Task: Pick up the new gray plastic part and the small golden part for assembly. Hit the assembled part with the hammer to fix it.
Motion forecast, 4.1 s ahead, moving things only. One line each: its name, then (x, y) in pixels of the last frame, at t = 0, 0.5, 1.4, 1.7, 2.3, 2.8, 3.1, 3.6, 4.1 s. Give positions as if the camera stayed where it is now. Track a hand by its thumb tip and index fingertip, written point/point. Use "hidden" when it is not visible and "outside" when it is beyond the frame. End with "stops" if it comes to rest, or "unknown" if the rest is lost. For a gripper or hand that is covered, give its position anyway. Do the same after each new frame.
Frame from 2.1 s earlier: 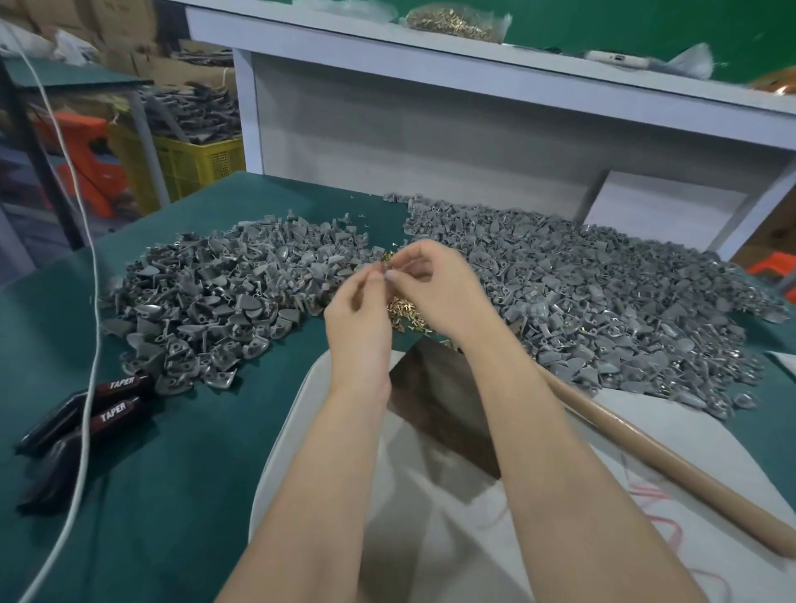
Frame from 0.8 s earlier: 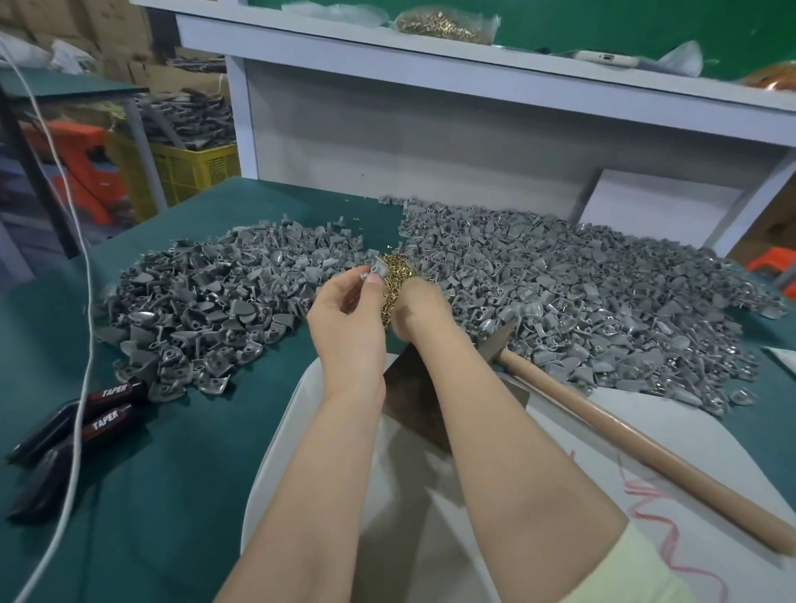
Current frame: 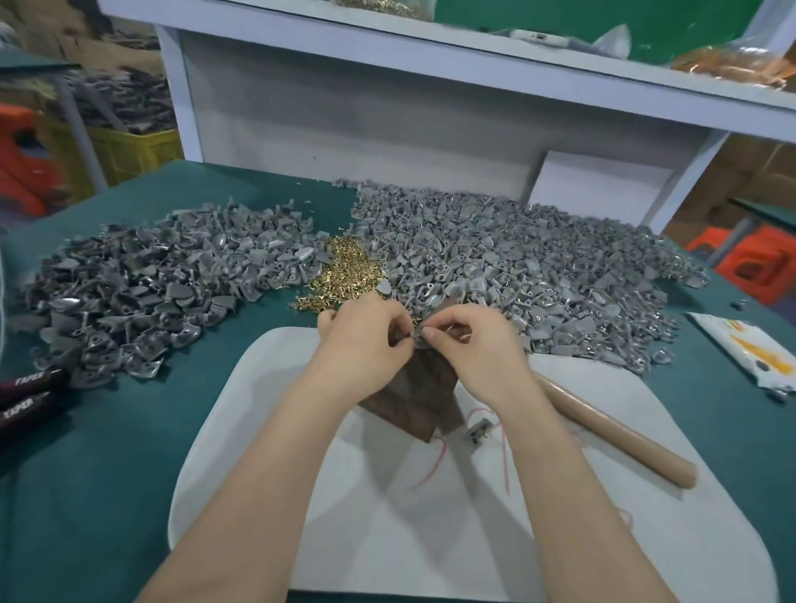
wooden-handled hammer: (553, 394) (553, 394) (553, 394) (553, 394) (553, 394) (553, 394) (553, 394) (557, 395) (581, 396)
left hand: (415, 329)/(415, 331) (416, 331)/(413, 337) (417, 331)/(415, 335) (416, 331)/(416, 338) (414, 330)/(412, 338) (416, 329)/(413, 339) (415, 331)/(412, 339) (398, 325)/(395, 334) (394, 323)/(394, 336)
right hand: (423, 330)/(417, 330) (419, 328)/(417, 331) (427, 320)/(420, 323) (423, 324)/(417, 331) (424, 327)/(417, 329) (425, 328)/(420, 332) (423, 325)/(416, 329) (481, 337)/(493, 342) (467, 331)/(444, 284)

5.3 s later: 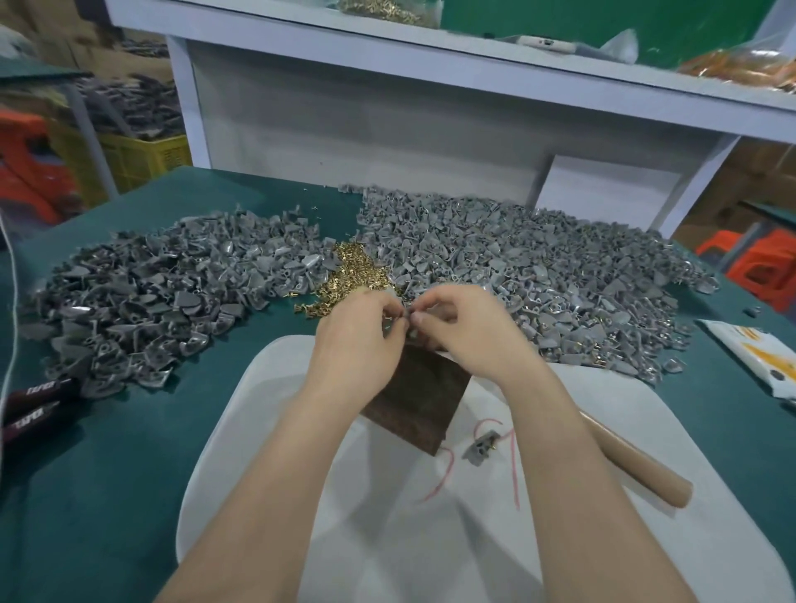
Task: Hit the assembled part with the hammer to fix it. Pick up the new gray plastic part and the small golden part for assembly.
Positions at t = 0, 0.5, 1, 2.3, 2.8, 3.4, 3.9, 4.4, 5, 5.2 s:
gray plastic part: hidden hidden hidden (361, 268) (428, 313) (425, 351) (427, 349) (426, 328) (420, 346) (417, 347)
small golden rivet: hidden hidden hidden hidden (442, 321) (445, 328) (436, 330) (430, 314) (425, 341) hidden
left hand: (403, 312)/(405, 310) (273, 273)/(271, 241) (276, 276)/(260, 255) (367, 276)/(366, 252) (431, 321)/(424, 308) (406, 333)/(426, 319) (423, 343)/(419, 343) (426, 317)/(431, 318) (422, 344)/(419, 345) (413, 343)/(417, 345)
right hand: (412, 314)/(406, 312) (282, 301)/(272, 295) (296, 277)/(294, 280) (369, 275)/(371, 279) (450, 327)/(435, 320) (455, 328)/(439, 319) (437, 328)/(435, 332) (428, 314)/(422, 320) (430, 336)/(423, 337) (428, 338)/(419, 337)

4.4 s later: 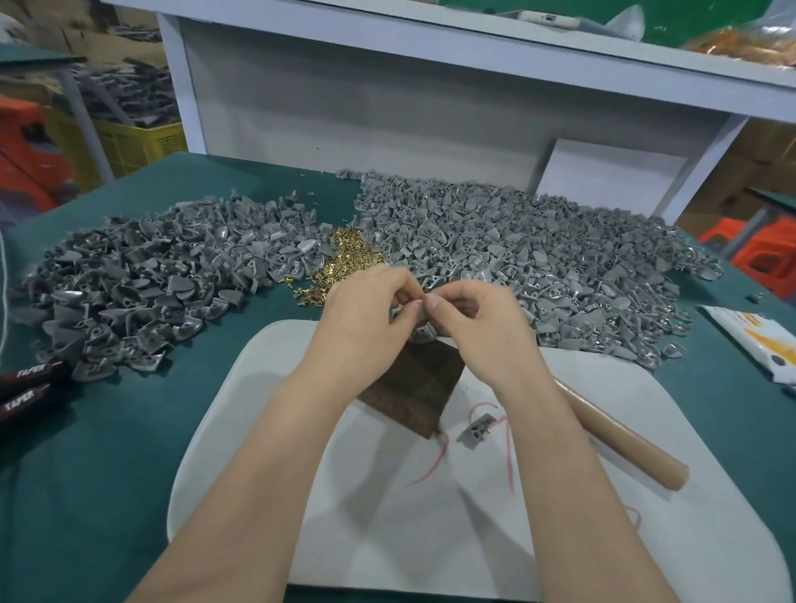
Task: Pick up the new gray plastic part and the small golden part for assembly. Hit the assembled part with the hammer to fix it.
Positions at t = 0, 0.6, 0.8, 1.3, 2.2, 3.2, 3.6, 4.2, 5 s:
wooden-handled hammer: (555, 390) (555, 390) (555, 390) (555, 390) (555, 390) (555, 390) (555, 388) (593, 388) (549, 393)
gray plastic part: (422, 311) (416, 330) (413, 331) (414, 331) (418, 333) (420, 334) (415, 331) (413, 329) (418, 318)
small golden rivet: (425, 297) (421, 325) hidden hidden (422, 326) (420, 327) hidden hidden hidden
left hand: (421, 300)/(427, 301) (418, 328)/(415, 328) (409, 327)/(413, 329) (407, 326)/(411, 325) (416, 325)/(411, 330) (414, 326)/(411, 331) (406, 323)/(403, 330) (403, 325)/(392, 340) (408, 310)/(408, 313)
right hand: (423, 297)/(417, 303) (426, 319)/(419, 321) (424, 321)/(415, 321) (433, 318)/(418, 316) (425, 322)/(418, 321) (420, 318)/(416, 324) (471, 337)/(484, 338) (488, 297)/(473, 250) (452, 297)/(460, 282)

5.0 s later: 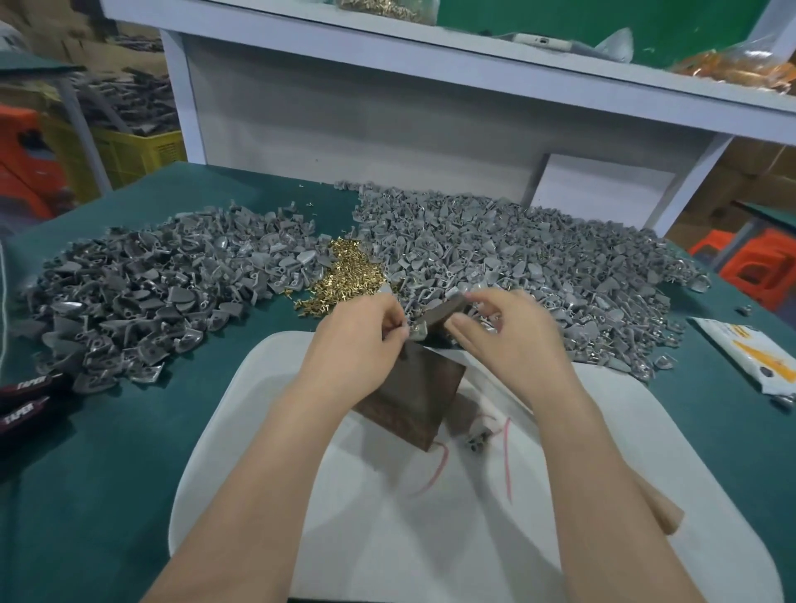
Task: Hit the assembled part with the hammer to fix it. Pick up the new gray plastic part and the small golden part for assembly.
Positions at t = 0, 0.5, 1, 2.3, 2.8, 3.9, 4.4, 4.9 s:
gray plastic part: hidden hidden hidden (289, 251) (333, 253) (403, 345) stops
small golden rivet: hidden hidden hidden hidden (365, 275) (404, 337) hidden hidden
left hand: (407, 322)/(407, 325) (320, 249)/(320, 220) (260, 240)/(244, 206) (299, 248)/(289, 254) (336, 252)/(348, 239) (404, 343)/(399, 344) stops
right hand: (450, 310)/(458, 294) (341, 278)/(333, 251) (272, 276)/(271, 296) (315, 305)/(318, 307) (377, 278)/(362, 286) (402, 336)/(398, 339) (407, 328)/(406, 333) (408, 331)/(406, 323)

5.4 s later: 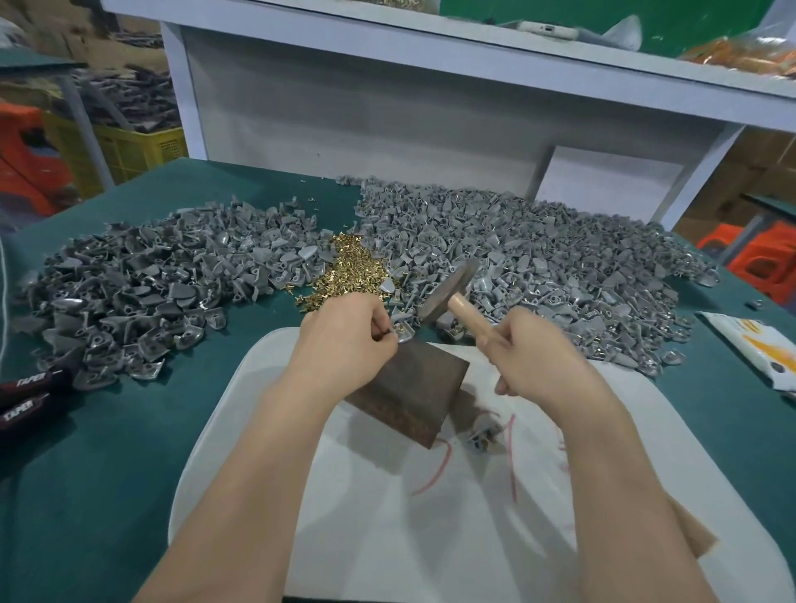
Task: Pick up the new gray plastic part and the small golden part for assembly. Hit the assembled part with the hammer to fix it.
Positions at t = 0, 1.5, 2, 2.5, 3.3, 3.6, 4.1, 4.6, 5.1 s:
wooden-handled hammer: (556, 402) (544, 387) stops
gray plastic part: (403, 332) (400, 306) hidden hidden hidden hidden hidden hidden hidden
gray plastic part: hidden hidden hidden hidden (316, 250) (318, 249) (409, 323) (416, 335) (407, 336)
small golden rivet: hidden hidden hidden hidden hidden hidden (435, 311) (428, 321) (418, 325)
left hand: (394, 330)/(391, 334) (396, 312)/(402, 306) (290, 219)/(281, 186) (259, 224)/(249, 192) (324, 253)/(323, 238) (328, 251)/(328, 234) (403, 322)/(425, 318) (423, 333)/(397, 335) (407, 342)/(395, 344)
right hand: (481, 329)/(494, 344) (401, 304)/(398, 305) unknown

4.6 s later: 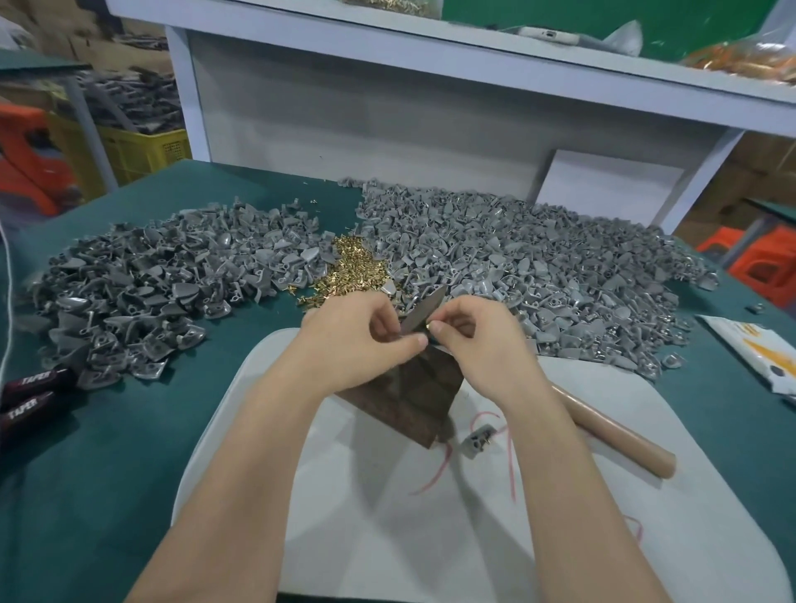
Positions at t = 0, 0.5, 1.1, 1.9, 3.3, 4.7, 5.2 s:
wooden-handled hammer: (547, 394) (547, 394) (547, 394) (547, 394) (541, 397) (543, 422) (549, 401)
gray plastic part: (417, 337) (408, 338) (408, 341) (405, 341) (407, 340) (391, 334) (396, 332)
small golden rivet: (429, 323) (419, 327) (420, 324) (408, 334) hidden hidden hidden
left hand: (424, 335)/(398, 336) (408, 343)/(396, 346) (401, 338)/(397, 339) (398, 335)/(401, 339) (399, 333)/(396, 337) (387, 329)/(382, 333) (383, 317)/(385, 320)
right hand: (427, 323)/(426, 326) (423, 326)/(417, 329) (424, 322)/(418, 326) (410, 333)/(403, 330) (458, 337)/(475, 349) (441, 333)/(424, 289) (452, 336)/(456, 337)

